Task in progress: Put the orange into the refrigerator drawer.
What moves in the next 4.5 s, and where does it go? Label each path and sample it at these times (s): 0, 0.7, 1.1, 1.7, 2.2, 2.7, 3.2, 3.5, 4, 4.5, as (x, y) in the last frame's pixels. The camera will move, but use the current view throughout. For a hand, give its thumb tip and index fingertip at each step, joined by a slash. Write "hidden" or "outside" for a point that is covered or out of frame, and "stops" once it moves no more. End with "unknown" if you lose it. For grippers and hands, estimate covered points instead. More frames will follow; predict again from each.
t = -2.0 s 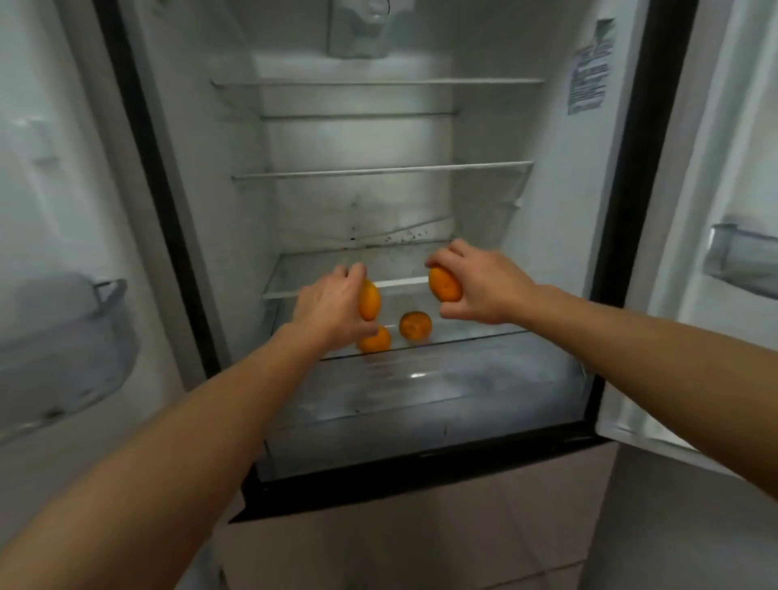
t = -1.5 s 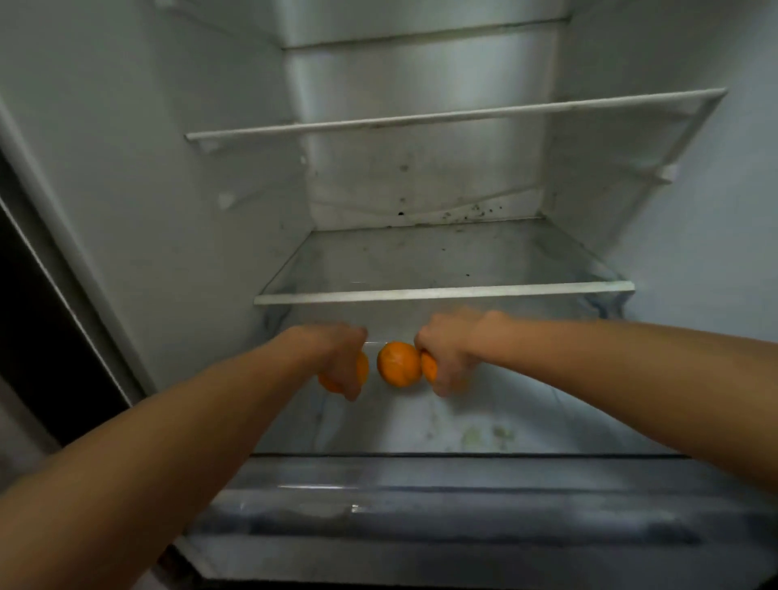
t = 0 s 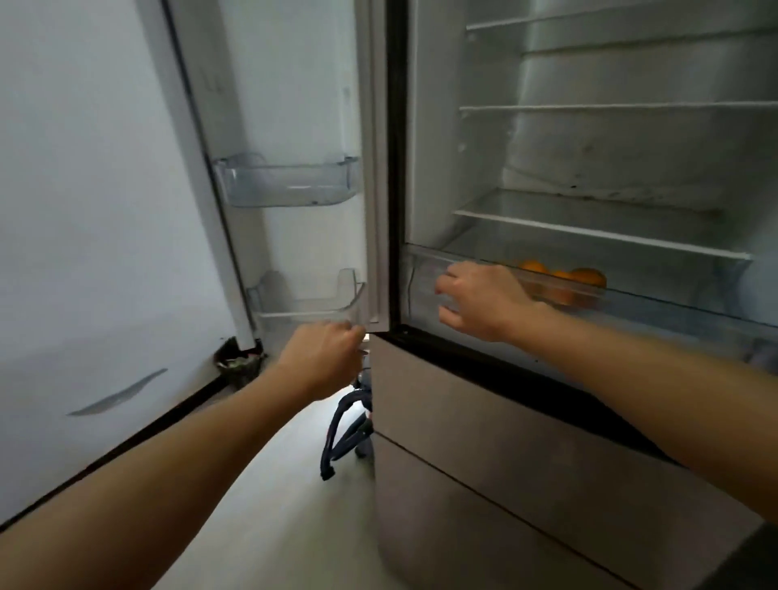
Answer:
left hand: (360, 348)/(357, 337) outside unknown
right hand: (434, 302)/(438, 287) outside outside unknown

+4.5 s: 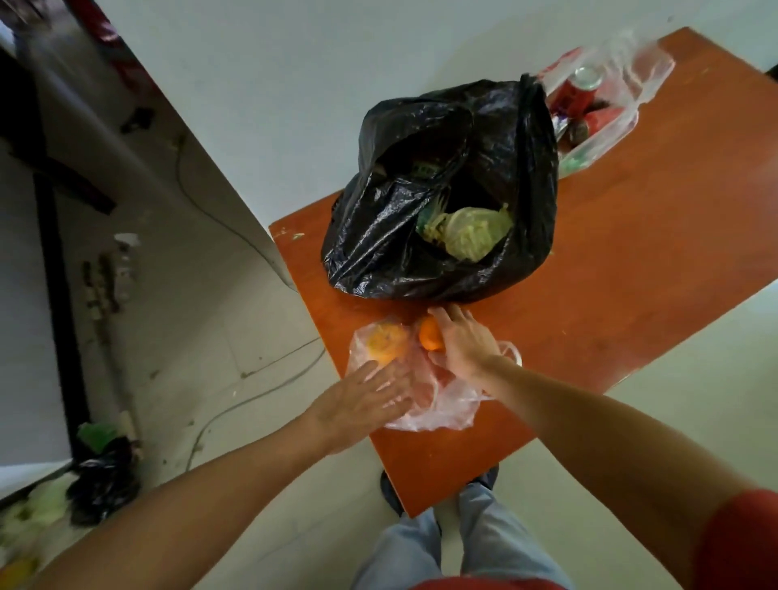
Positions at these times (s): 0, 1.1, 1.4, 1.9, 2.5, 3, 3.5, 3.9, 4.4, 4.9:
deep-colored orange: (433, 333) (441, 343) (437, 344) (461, 363) (622, 335) outside outside outside hidden hidden
yellowish orange: (387, 343) (387, 343) (387, 343) (399, 359) (495, 308) outside outside outside outside hidden
small translucent plastic bag: (416, 381) (434, 379) (437, 382) (437, 382) (437, 382) hidden hidden hidden hidden hidden
left hand: (370, 408)/(412, 390) (363, 362)/(361, 369) (348, 334)/(340, 322) (405, 384)/(413, 330) (495, 342)/(506, 287) outside outside outside unknown
right hand: (429, 354)/(431, 307) (439, 366)/(430, 320) (438, 366)/(425, 320) (453, 391)/(451, 338) (580, 347)/(625, 315) outside outside outside unknown

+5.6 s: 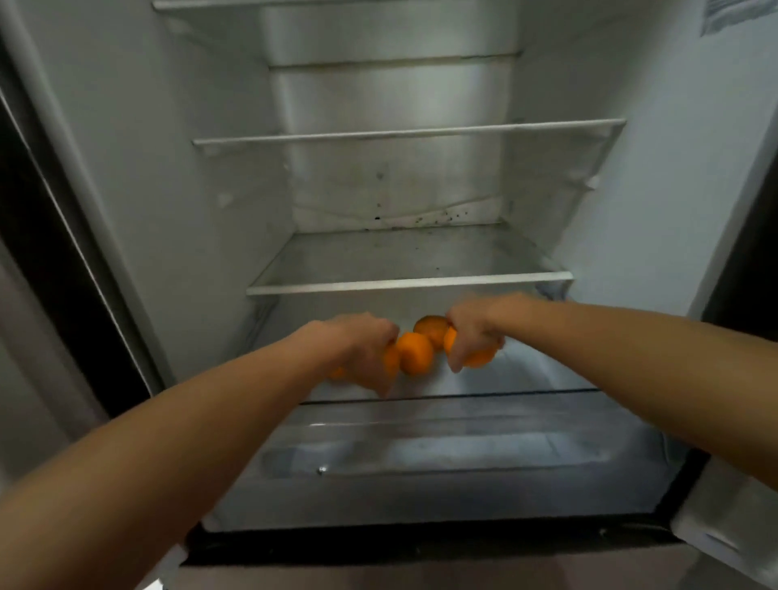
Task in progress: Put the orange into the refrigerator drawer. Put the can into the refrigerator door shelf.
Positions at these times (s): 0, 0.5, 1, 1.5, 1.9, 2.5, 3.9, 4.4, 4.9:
deep-colored orange: (470, 347) (461, 354) (449, 350) (449, 350) (449, 350) hidden hidden hidden hidden
yellowish orange: (381, 362) (375, 377) (371, 404) hidden hidden hidden hidden hidden hidden
clear plastic refrigerator drawer: (444, 432) (444, 432) (421, 429) (415, 407) (410, 359) (404, 326) hidden hidden hidden
left hand: (389, 387)/(391, 356) (388, 371)/(386, 345) (401, 362)/(366, 385) (387, 342)/(354, 359) (378, 297)/(362, 309) (368, 278)/(357, 273) unknown
right hand: (448, 371)/(456, 339) (435, 345)/(456, 324) (465, 355)/(509, 390) (475, 332)/(505, 357) (462, 287)/(467, 293) (449, 273)/(448, 270) outside unknown

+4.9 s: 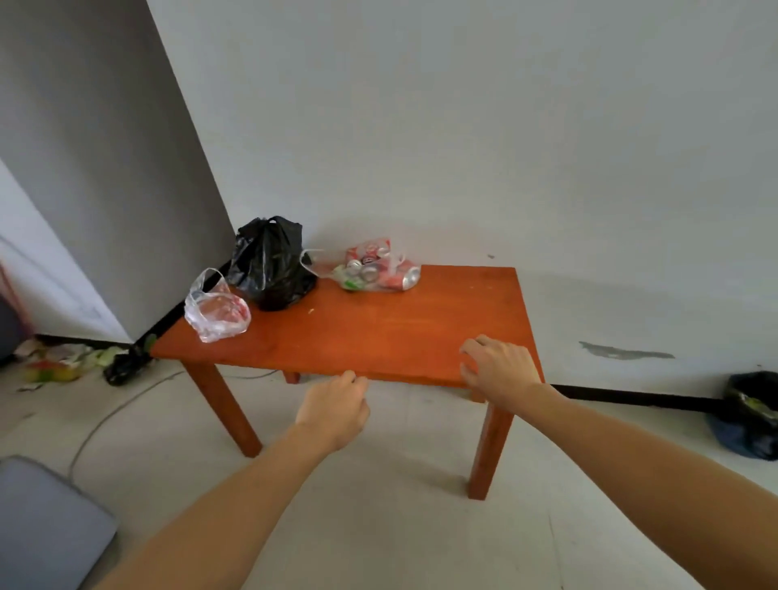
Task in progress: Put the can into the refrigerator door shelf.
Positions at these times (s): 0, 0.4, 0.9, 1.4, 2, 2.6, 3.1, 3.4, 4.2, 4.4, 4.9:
red soda can: hidden (348, 260) (348, 260) (350, 256) (355, 281) (360, 257) (385, 251) (436, 266) outside outside hidden
red soda can: hidden (378, 251) (378, 251) (375, 247) (385, 270) (393, 242) (430, 255) (483, 292) outside hidden hidden
left hand: (366, 395)/(361, 392) (333, 317)/(331, 317) (315, 259)/(314, 257) (346, 254)/(352, 248) (349, 274)/(361, 259) (358, 249)/(360, 237) (370, 251)/(380, 232) (404, 268)/(422, 246) outside outside unknown
right hand: (460, 360)/(461, 352) (392, 293)/(394, 289) (364, 249)/(368, 246) (366, 238)/(368, 236) (375, 264)/(378, 249) (378, 237)/(391, 223) (405, 249)/(421, 230) (445, 284)/(469, 259) outside unknown

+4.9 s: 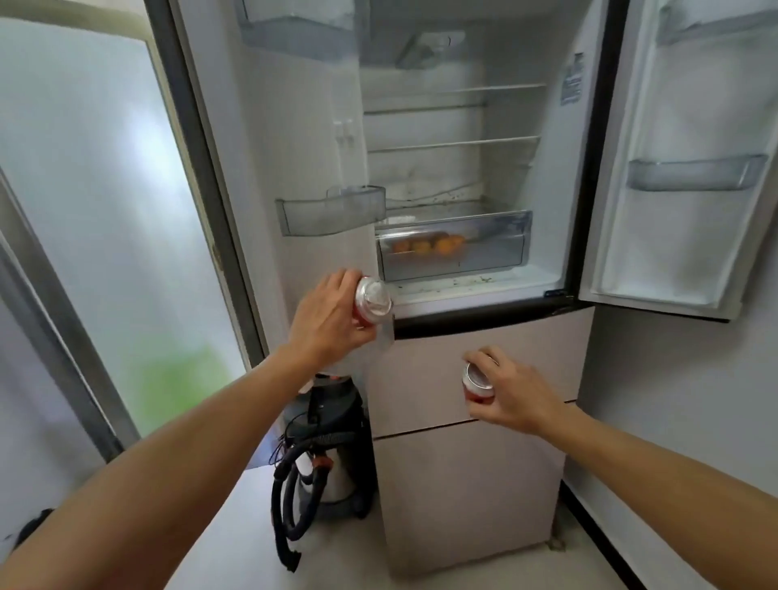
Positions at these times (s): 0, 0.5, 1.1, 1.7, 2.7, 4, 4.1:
red soda can: (368, 303) (350, 318) (343, 311) (341, 307) hidden hidden hidden
red soda can: (479, 384) (430, 273) (374, 271) (372, 293) hidden hidden hidden
left hand: (376, 332)/(363, 284) (363, 308)/(349, 286) (358, 303)/(328, 283) (352, 302)/(326, 277) outside unknown
right hand: (468, 412)/(465, 361) (416, 290)/(420, 251) (363, 269)/(369, 241) (384, 309)/(383, 276) outside unknown

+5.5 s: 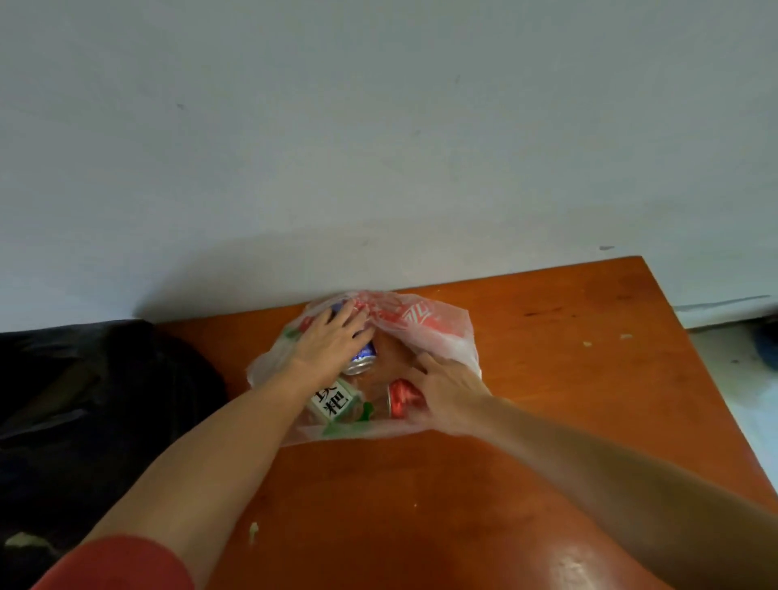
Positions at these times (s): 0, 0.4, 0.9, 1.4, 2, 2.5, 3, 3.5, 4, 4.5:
blue Pepsi can: (356, 344) (358, 346) (340, 345) (570, 479) hidden hidden hidden hidden hidden hidden
red soda can: (411, 399) (408, 398) (439, 348) (742, 500) hidden hidden hidden hidden hidden hidden
left hand: (333, 352)/(372, 317) (369, 375)/(363, 321) (354, 381)/(343, 317) (553, 536)/(597, 451) unknown
right hand: (398, 412)/(396, 368) (398, 427)/(395, 368) (421, 380)/(421, 314) outside unknown

